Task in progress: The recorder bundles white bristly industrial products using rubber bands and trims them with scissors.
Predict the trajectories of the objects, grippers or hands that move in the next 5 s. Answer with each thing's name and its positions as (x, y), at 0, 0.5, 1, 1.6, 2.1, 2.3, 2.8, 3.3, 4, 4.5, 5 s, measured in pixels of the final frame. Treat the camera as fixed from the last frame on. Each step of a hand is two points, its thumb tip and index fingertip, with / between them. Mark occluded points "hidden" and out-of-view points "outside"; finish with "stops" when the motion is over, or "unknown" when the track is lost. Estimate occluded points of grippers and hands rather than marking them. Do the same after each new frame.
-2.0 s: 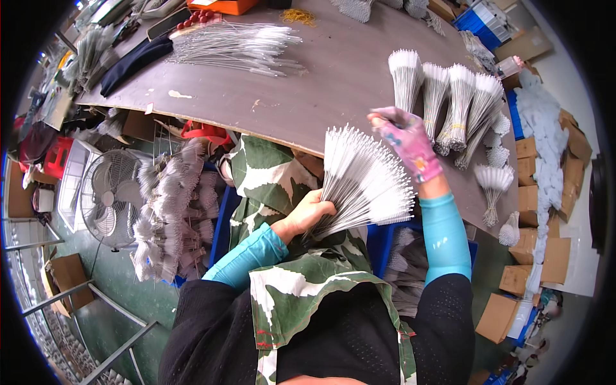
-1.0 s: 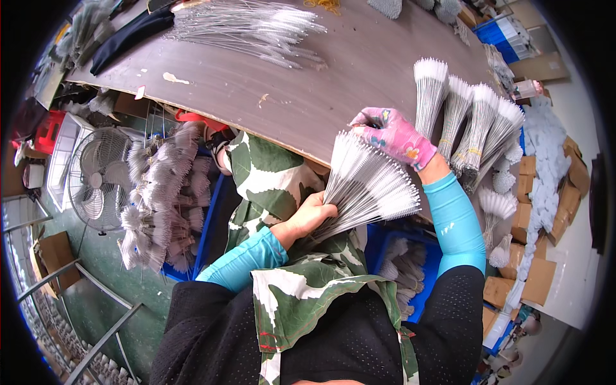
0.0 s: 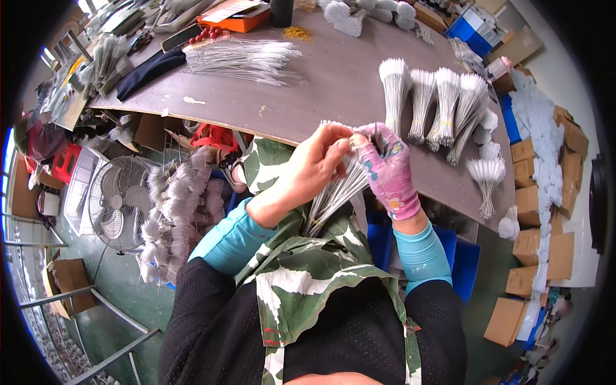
small blue-handled scissors: (378, 143) (398, 198) (388, 195) (428, 213) (380, 184) (382, 182) (401, 210) (395, 221) (385, 220) (371, 230) hidden
single thin white wire brush: (350, 139) (370, 162) (371, 178) (362, 178) (355, 178) (355, 178) (342, 150) (307, 121) (293, 113) hidden hidden
left hand: (348, 143)/(354, 141) (359, 159)/(367, 161) (367, 173)/(374, 176) (350, 185)/(353, 192) (348, 174)/(353, 178) (352, 180)/(353, 185) (335, 149)/(341, 160) (300, 122)/(305, 121) (283, 113)/(292, 112) (260, 51)/(261, 47) (295, 157)/(293, 137)
right hand: (359, 138)/(355, 136) (397, 181)/(384, 178) (377, 188)/(368, 202) (444, 181)/(431, 185) (368, 178)/(362, 175) (360, 179)/(357, 173) (401, 197)/(397, 197) (386, 219)/(385, 213) (374, 218)/(374, 216) (359, 233)/(362, 227) (336, 213)/(342, 202)

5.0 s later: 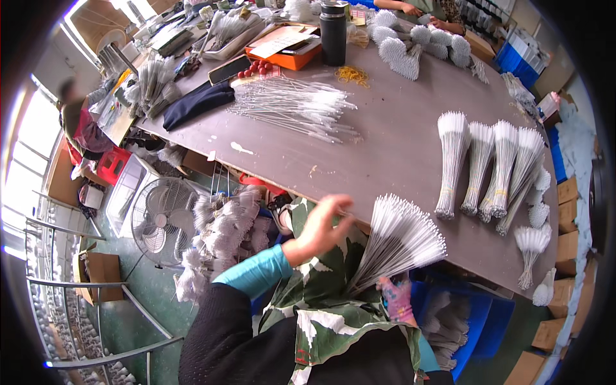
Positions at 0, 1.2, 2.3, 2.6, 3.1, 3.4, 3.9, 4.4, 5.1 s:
bundle of white wire brushes: (397, 243) (460, 307) hidden hidden hidden hidden hidden hidden hidden
bundle of white wire brushes: (450, 164) (450, 164) (450, 164) (450, 164) (450, 164) (452, 173) (367, 216) (378, 242) (373, 245)
small blue-handled scissors: hidden hidden hidden hidden hidden hidden hidden (402, 253) (386, 263)
left hand: (349, 221)/(349, 200) (400, 320)/(435, 310) (294, 110)/(299, 106) (270, 85)/(275, 80) (281, 86)/(285, 83) (323, 105)/(326, 98) (374, 227)/(381, 207) (378, 267)/(381, 234) (374, 253)/(362, 232)
right hand: (380, 278)/(389, 264) (438, 305)/(440, 300) (442, 354)/(445, 348) (458, 317)/(459, 315) (444, 199)/(468, 192) (438, 204)/(452, 199) (366, 280)/(390, 250) (373, 265)/(408, 226) (355, 264)/(396, 238)

